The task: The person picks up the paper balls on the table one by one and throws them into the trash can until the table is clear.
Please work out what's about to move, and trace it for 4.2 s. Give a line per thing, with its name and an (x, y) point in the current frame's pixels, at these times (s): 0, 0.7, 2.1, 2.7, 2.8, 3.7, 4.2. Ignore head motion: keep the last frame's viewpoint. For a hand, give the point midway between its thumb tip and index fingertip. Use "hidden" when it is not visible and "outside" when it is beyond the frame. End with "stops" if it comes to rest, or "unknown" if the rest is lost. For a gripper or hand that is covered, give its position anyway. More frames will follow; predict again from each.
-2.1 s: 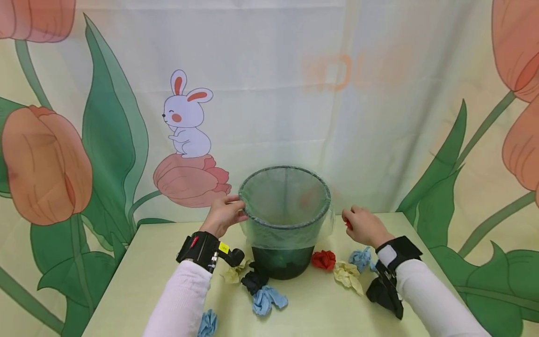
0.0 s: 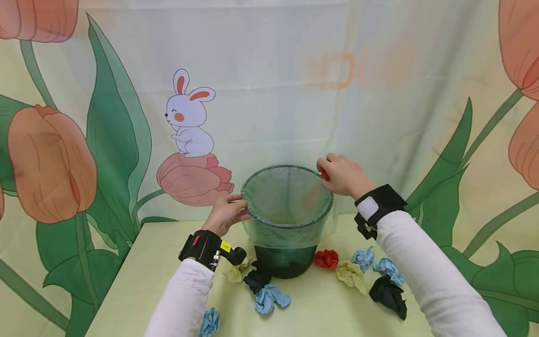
red crumpled paper ball: (325, 174) (309, 178) (301, 260) stops
right hand: (312, 175) (295, 179) (297, 182) (318, 185) (321, 186) (333, 211) (341, 230)

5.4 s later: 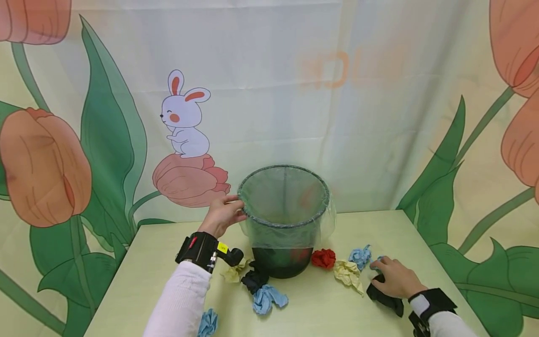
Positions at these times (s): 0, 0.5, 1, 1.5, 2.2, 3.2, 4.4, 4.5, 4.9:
black crumpled paper ball: (383, 295) (381, 294) (377, 295) (374, 295) (372, 278) (361, 236) (350, 199) (348, 196) (342, 188)
right hand: (354, 264) (353, 275) (351, 282) (351, 284) (350, 267) (341, 231) (331, 198) (330, 196) (323, 188)

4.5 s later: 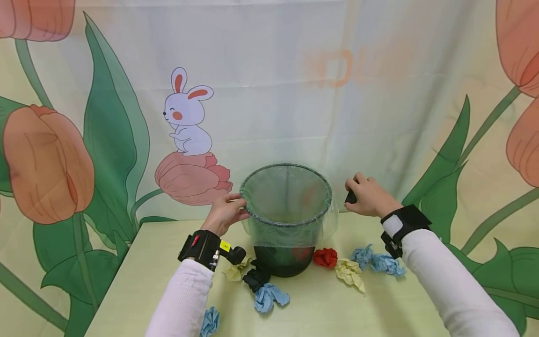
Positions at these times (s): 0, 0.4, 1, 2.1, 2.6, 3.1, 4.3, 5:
black crumpled paper ball: (351, 196) (345, 187) (329, 178) (303, 178) (291, 218) hidden hidden hidden
right hand: (333, 195) (326, 187) (312, 179) (287, 178) (280, 179) (283, 175) (320, 181) (328, 205)

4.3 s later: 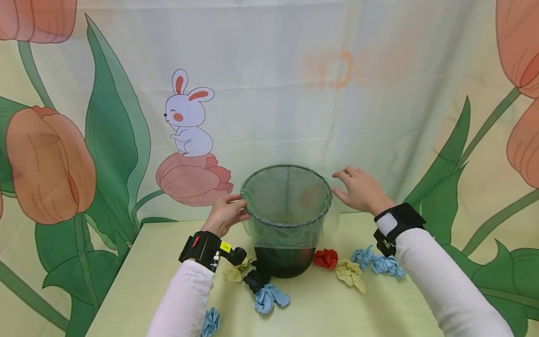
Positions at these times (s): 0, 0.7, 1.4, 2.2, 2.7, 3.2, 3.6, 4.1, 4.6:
yellow crumpled paper ball: (349, 273) (349, 273) (349, 273) (349, 273) (345, 275) (345, 282) (346, 286) (346, 284) (349, 272)
right hand: (320, 182) (329, 206) (326, 231) (327, 254) (326, 265) (328, 274) (331, 277) (330, 272) (333, 262)

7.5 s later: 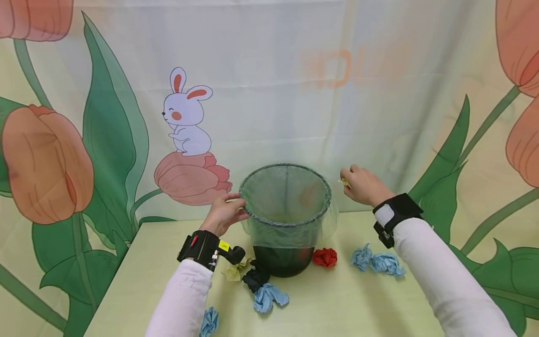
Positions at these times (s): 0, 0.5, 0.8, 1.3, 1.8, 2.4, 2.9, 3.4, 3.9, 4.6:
yellow crumpled paper ball: (344, 182) (336, 169) (329, 170) (313, 173) (300, 179) (295, 188) hidden hidden hidden hidden
right hand: (330, 182) (322, 171) (315, 170) (300, 174) (288, 180) (284, 188) (285, 187) (301, 182) (318, 181) (324, 202)

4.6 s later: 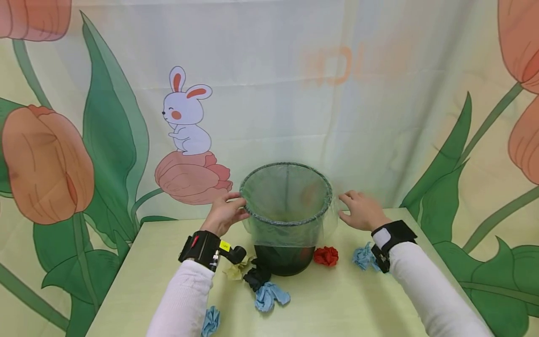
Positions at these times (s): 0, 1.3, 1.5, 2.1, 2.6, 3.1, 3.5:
red crumpled paper ball: (326, 256) (324, 255) (324, 255) (321, 260) (322, 270) (323, 278) (323, 280)
right hand: (325, 200) (312, 240) (311, 243) (308, 251) (309, 260) (310, 264) (310, 266)

